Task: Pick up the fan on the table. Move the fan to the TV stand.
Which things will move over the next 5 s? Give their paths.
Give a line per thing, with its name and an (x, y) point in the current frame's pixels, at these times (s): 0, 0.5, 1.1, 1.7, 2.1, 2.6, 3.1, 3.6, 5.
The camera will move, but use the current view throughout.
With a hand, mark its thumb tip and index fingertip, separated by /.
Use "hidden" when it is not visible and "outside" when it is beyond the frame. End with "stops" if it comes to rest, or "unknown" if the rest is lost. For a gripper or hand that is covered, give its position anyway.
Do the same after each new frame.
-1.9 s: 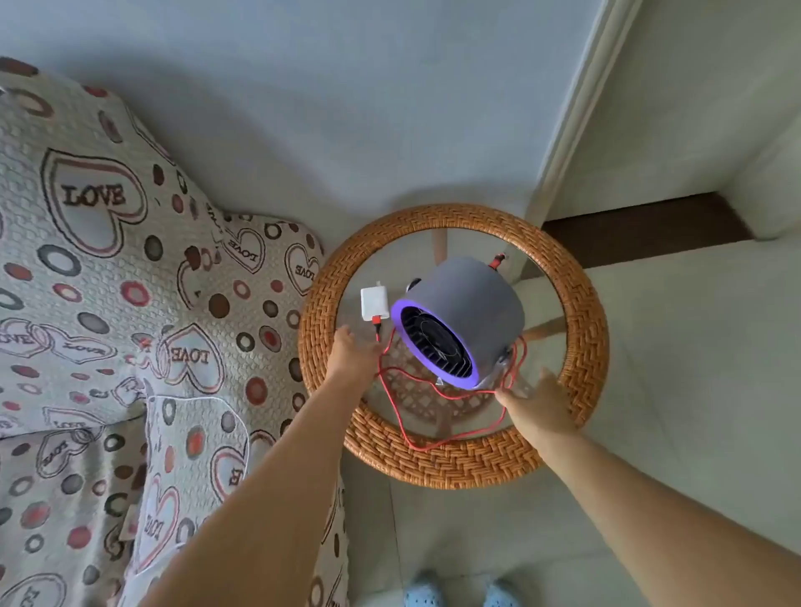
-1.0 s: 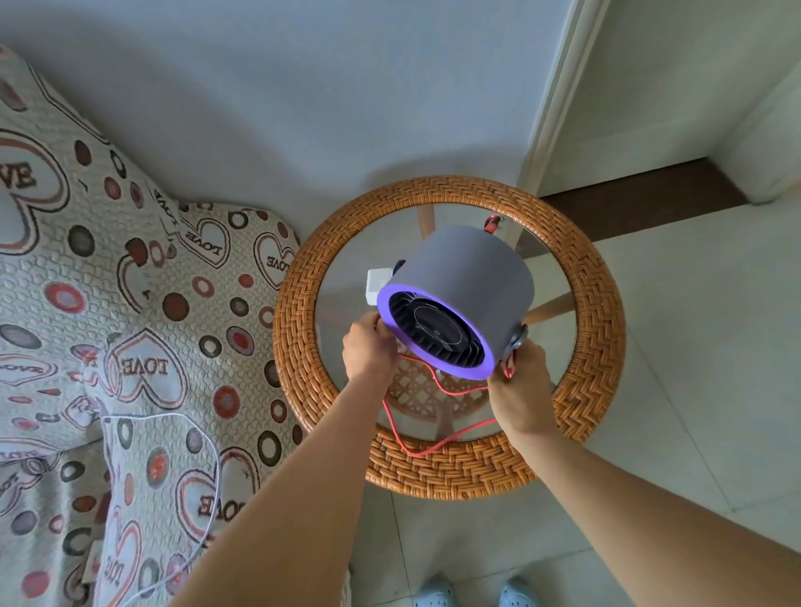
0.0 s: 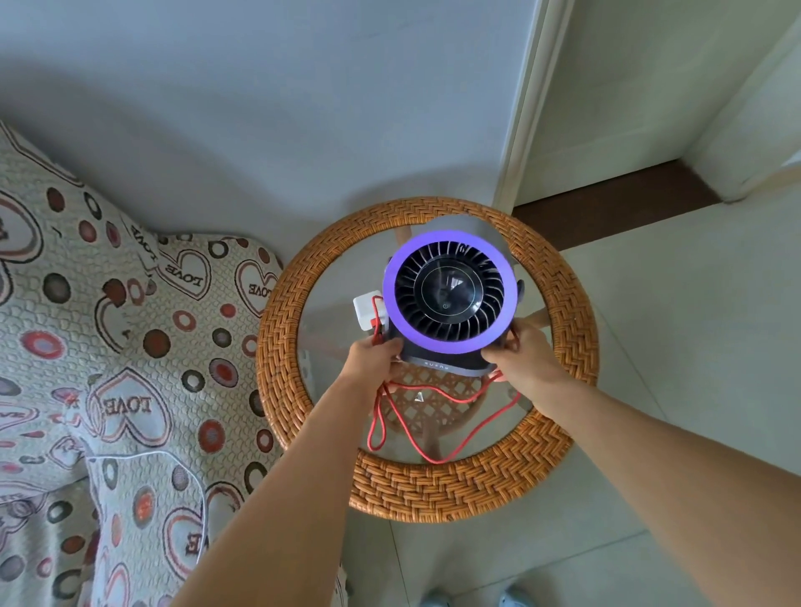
gray desk fan with purple rim: (451, 294) (445, 254) (474, 146) hidden hidden hidden hidden hidden hidden
left hand: (399, 342)/(405, 349) (387, 324)/(402, 329) (384, 279)/(401, 296) unknown
right hand: (479, 348)/(484, 332) (491, 296)/(489, 283) (569, 249)/(565, 239) unknown

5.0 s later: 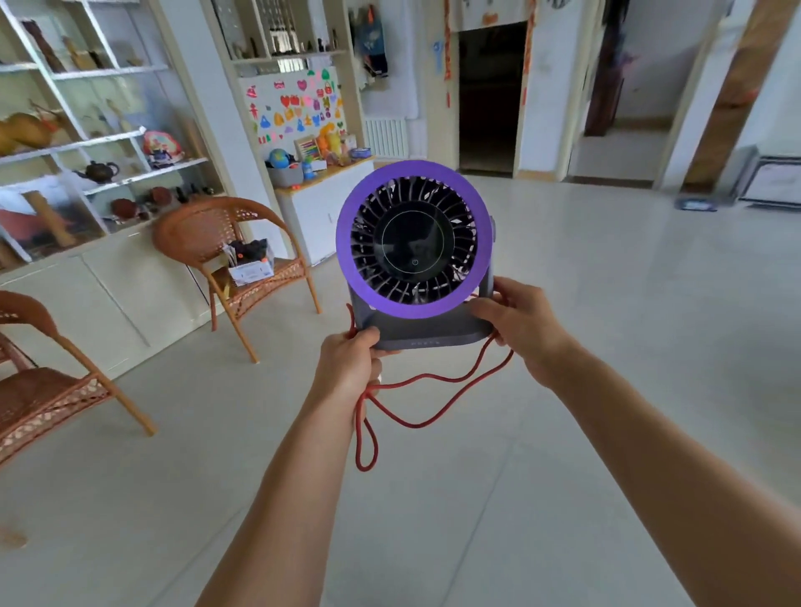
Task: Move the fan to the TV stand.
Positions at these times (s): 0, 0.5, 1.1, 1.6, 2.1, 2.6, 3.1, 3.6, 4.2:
gray desk fan with purple rim: (416, 249) (560, 186) (616, 128) (661, 112) (717, 95) (736, 83) (751, 67) (772, 61) (779, 61)
red power cord with white plug: (400, 383) (536, 280) (582, 196) (629, 171) (687, 148) (706, 129) (721, 110) (748, 99) (755, 94)
left hand: (372, 327)/(387, 343) (521, 241)/(533, 255) (575, 168)/(582, 178) (624, 148)/(627, 155) (681, 127)/(683, 138) (702, 111)/(704, 116) (719, 94)/(719, 99) (743, 86)/(744, 92) (754, 81)/(756, 84)
right hand: (476, 303)/(467, 297) (606, 227)/(600, 226) (638, 162)/(636, 164) (680, 141)/(679, 141) (736, 118)/(734, 117) (752, 104)/(750, 106) (762, 87)/(762, 88) (785, 79)/(786, 76) (790, 76)/(788, 79)

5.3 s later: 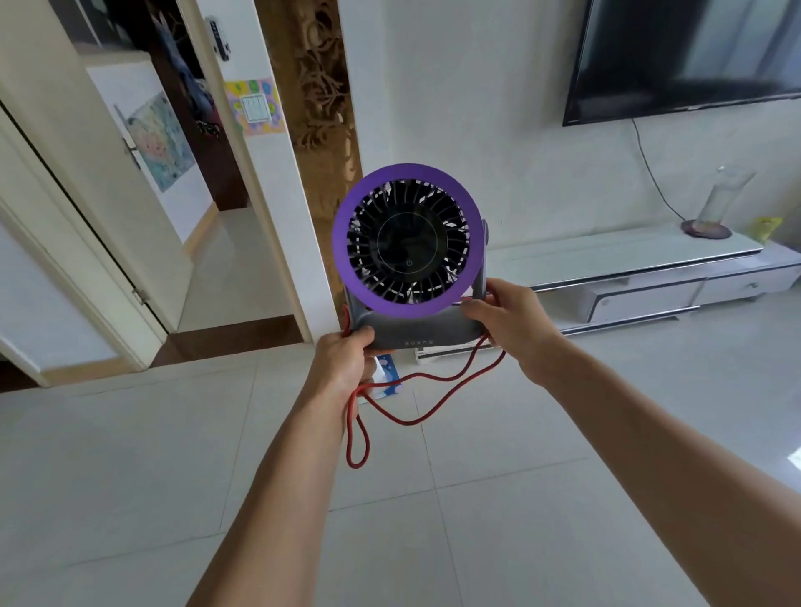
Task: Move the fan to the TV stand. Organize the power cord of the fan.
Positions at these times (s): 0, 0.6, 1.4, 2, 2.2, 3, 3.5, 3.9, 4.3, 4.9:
gray desk fan with purple rim: (409, 250) (403, 177) (415, 149) (436, 147) (436, 158) (435, 211) (436, 226) (443, 234) (450, 244) (452, 253)
red power cord with white plug: (396, 382) (391, 253) (407, 195) (433, 181) (433, 190) (432, 239) (435, 254) (442, 262) (451, 271) (455, 278)
left hand: (366, 324)/(374, 335) (375, 226)/(381, 239) (398, 182)/(401, 185) (424, 174)/(423, 181) (427, 183)/(426, 189) (427, 232)/(428, 234) (430, 247)/(429, 247) (436, 255)/(434, 255) (445, 266)/(445, 269) (450, 278)/(449, 281)
right hand: (461, 301)/(459, 299) (437, 210)/(434, 211) (442, 177)/(436, 170) (462, 166)/(454, 161) (462, 177)/(453, 172) (452, 227)/(446, 221) (452, 243)/(446, 237) (459, 251)/(453, 245) (468, 257)/(460, 252) (470, 260)/(466, 255)

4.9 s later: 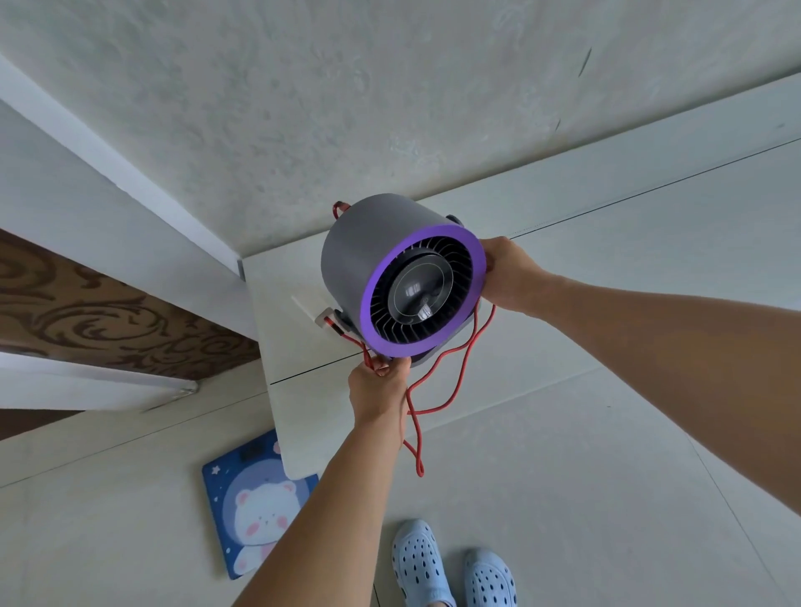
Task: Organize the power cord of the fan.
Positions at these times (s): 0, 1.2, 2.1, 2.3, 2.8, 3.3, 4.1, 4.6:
gray desk fan with purple rim: (403, 275) (433, 294) (434, 294) (441, 296) (447, 292) (448, 300) (452, 289) (451, 296)
red power cord with white plug: (425, 377) (410, 422) (400, 413) (414, 417) (437, 417) (415, 427) stops
left hand: (406, 353)/(403, 370) (421, 364)/(382, 326) (422, 366)/(395, 353) (430, 370)/(399, 361) (449, 374)/(417, 357) (389, 331)/(351, 296) (492, 345)/(403, 268) (476, 338)/(405, 280)
right hand: (473, 277)/(462, 277) (505, 322)/(492, 297) (430, 402)/(430, 373) (434, 406)/(438, 372) (445, 404)/(438, 364) (452, 414)/(444, 366) (451, 430)/(443, 369) (455, 430)/(438, 372)

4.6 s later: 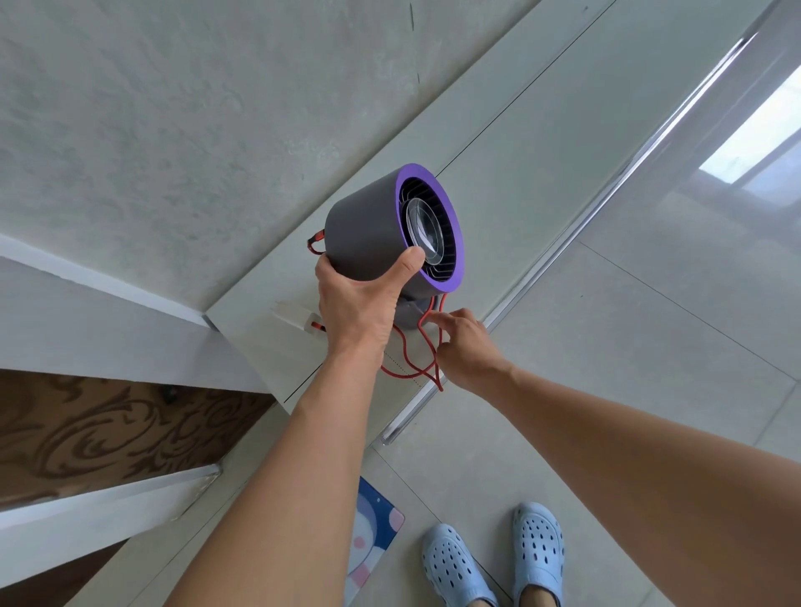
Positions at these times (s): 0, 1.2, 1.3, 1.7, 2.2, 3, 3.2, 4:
red power cord with white plug: (423, 370) (396, 370) (398, 373) (405, 340) (419, 336) (447, 319) (453, 312) (521, 252)
left hand: (425, 250)/(351, 243) (303, 345)/(316, 307) (314, 339)/(317, 321) (361, 372)/(343, 372) (396, 365)/(396, 370) (419, 344)/(419, 337) (430, 345)/(430, 328) (448, 342)/(467, 342)
right hand: (454, 351)/(419, 315) (475, 348)/(461, 341) (472, 345)/(457, 342) (435, 347)/(439, 376) (452, 342)/(456, 351) (464, 357)/(467, 353) (456, 358)/(464, 357) (495, 318)/(517, 327)

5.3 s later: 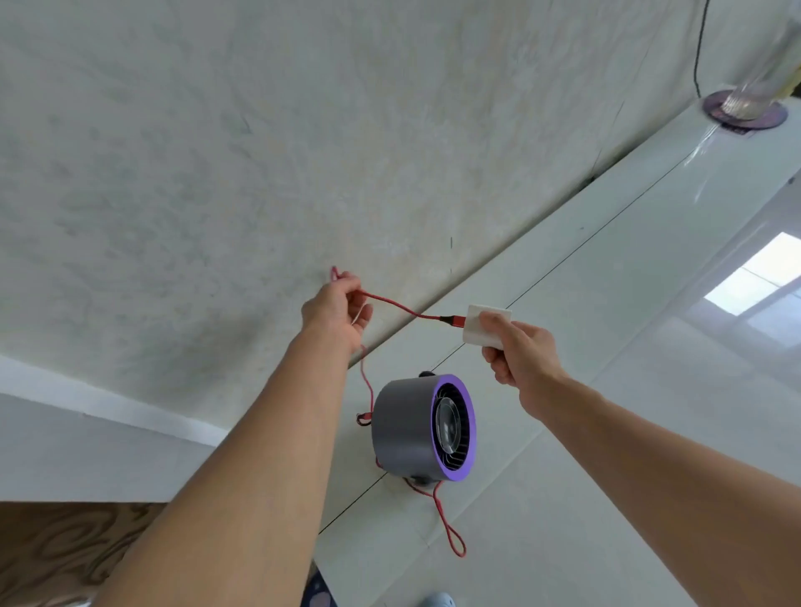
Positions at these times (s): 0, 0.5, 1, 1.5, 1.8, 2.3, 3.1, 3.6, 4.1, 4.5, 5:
red power cord with white plug: (407, 309) (384, 373) (476, 484) outside outside outside outside outside outside outside outside
left hand: (363, 283)/(357, 275) (271, 416)/(274, 411) (323, 567)/(319, 542) outside outside outside outside outside outside outside (626, 461)/(669, 495)
right hand: (485, 321)/(479, 337) (503, 318)/(523, 335) (550, 350)/(562, 359) (535, 444)/(544, 451) (524, 576)/(532, 521) outside outside outside outside outside (675, 570)/outside

